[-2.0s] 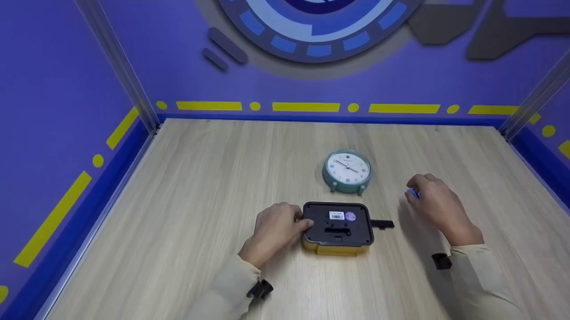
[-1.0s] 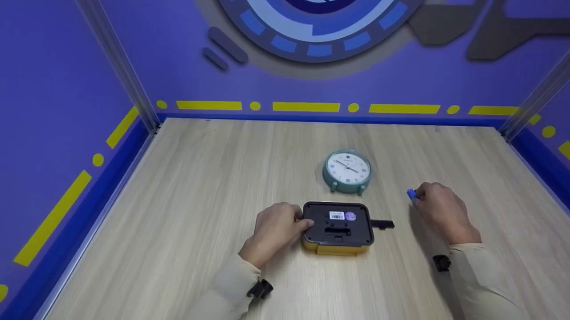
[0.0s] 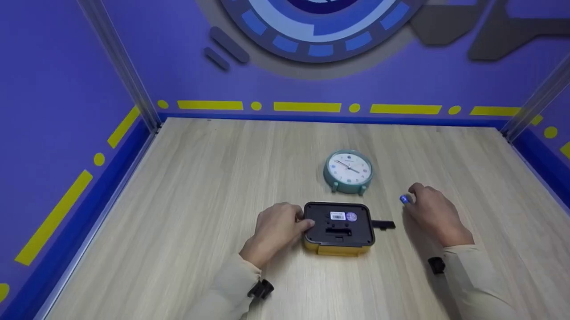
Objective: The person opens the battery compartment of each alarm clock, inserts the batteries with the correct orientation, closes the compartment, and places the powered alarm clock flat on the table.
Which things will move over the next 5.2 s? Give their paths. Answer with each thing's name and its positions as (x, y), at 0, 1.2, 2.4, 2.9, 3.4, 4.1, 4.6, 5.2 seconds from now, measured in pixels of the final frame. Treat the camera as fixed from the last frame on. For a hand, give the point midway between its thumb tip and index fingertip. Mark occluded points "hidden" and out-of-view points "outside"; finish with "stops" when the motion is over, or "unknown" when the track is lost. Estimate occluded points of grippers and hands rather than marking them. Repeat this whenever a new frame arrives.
blue AA battery: (406, 200) (410, 199) (407, 208) (406, 208) (403, 202) (386, 209) (376, 215) (364, 224)
right hand: (409, 200) (410, 205) (409, 214) (409, 213) (405, 207) (389, 214) (378, 220) (368, 227)

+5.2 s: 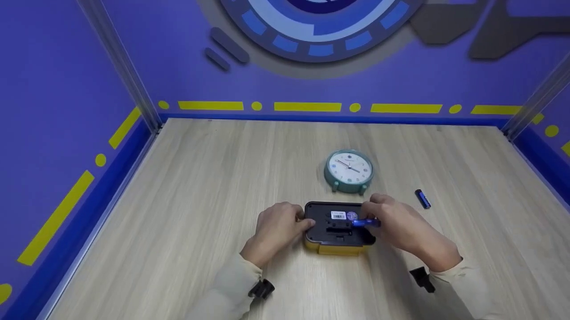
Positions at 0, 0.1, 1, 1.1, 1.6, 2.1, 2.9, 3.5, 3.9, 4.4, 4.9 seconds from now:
blue AA battery: (364, 223) (362, 224) (355, 230) (354, 230) (347, 232) (343, 232) (338, 232) stops
right hand: (368, 227) (366, 228) (359, 234) (359, 234) (354, 235) (351, 234) (355, 234) (360, 225) stops

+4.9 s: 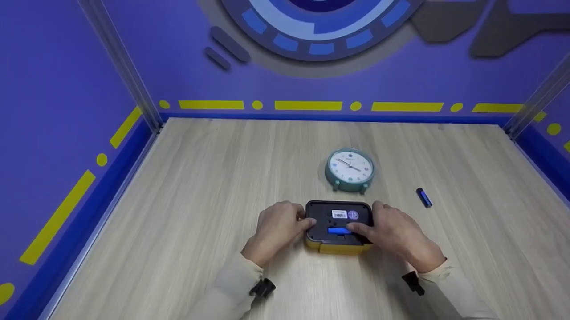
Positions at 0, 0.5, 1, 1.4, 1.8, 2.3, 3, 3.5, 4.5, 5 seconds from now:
right hand: (365, 223) (363, 224) (363, 223) (363, 224) (363, 224) (364, 223) (364, 223) (365, 224) (365, 219) (383, 219)

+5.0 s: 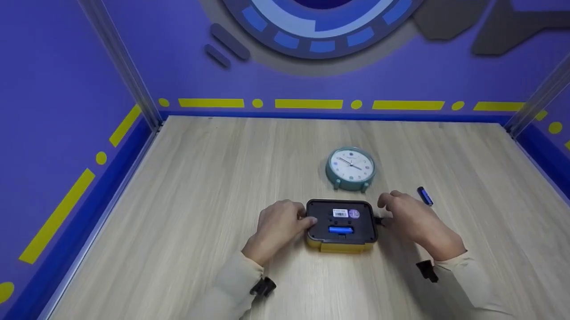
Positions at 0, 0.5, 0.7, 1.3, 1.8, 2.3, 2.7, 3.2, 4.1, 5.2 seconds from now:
black battery cover: (380, 220) (382, 221) (381, 219) (381, 214) (380, 216) (381, 208) (374, 207) (359, 213) (341, 226) (336, 229)
right hand: (385, 218) (387, 226) (385, 225) (387, 219) (387, 221) (390, 215) (387, 215) (372, 221) (353, 233) (346, 233)

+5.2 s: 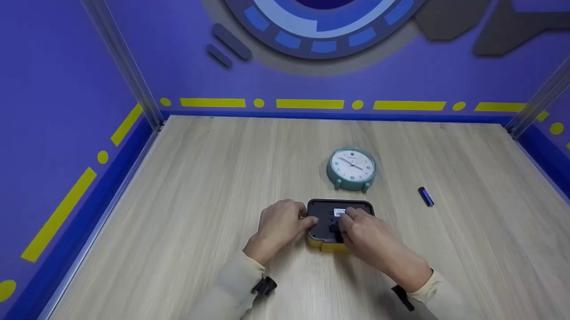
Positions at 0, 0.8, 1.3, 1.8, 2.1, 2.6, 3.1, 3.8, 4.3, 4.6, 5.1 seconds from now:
right hand: (348, 233) (346, 234) (346, 234) (356, 219) (361, 224) (362, 228) (362, 228) (362, 228) (362, 228) (363, 224) (377, 221)

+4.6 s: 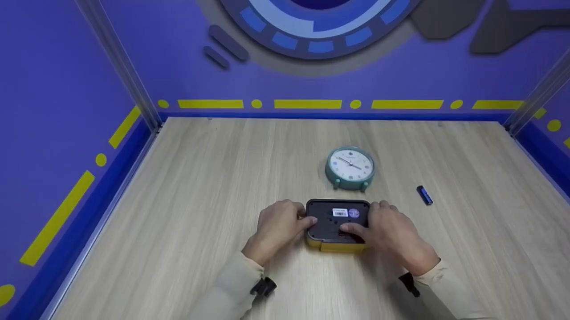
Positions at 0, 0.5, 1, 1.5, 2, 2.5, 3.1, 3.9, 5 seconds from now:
yellow alarm clock with black back: (339, 225) (340, 225) (339, 224) (342, 218) (341, 218) (341, 215) (342, 212) (343, 209) (346, 208)
black battery cover: (338, 228) (338, 228) (340, 229) (343, 222) (345, 222) (347, 221) hidden hidden hidden
left hand: (313, 223) (312, 221) (311, 219) (309, 214) (312, 213) (313, 212) (319, 203) (326, 201) (335, 201)
right hand: (362, 223) (376, 221) (374, 219) (374, 217) (372, 215) (362, 214) (361, 214) (352, 205) (356, 202)

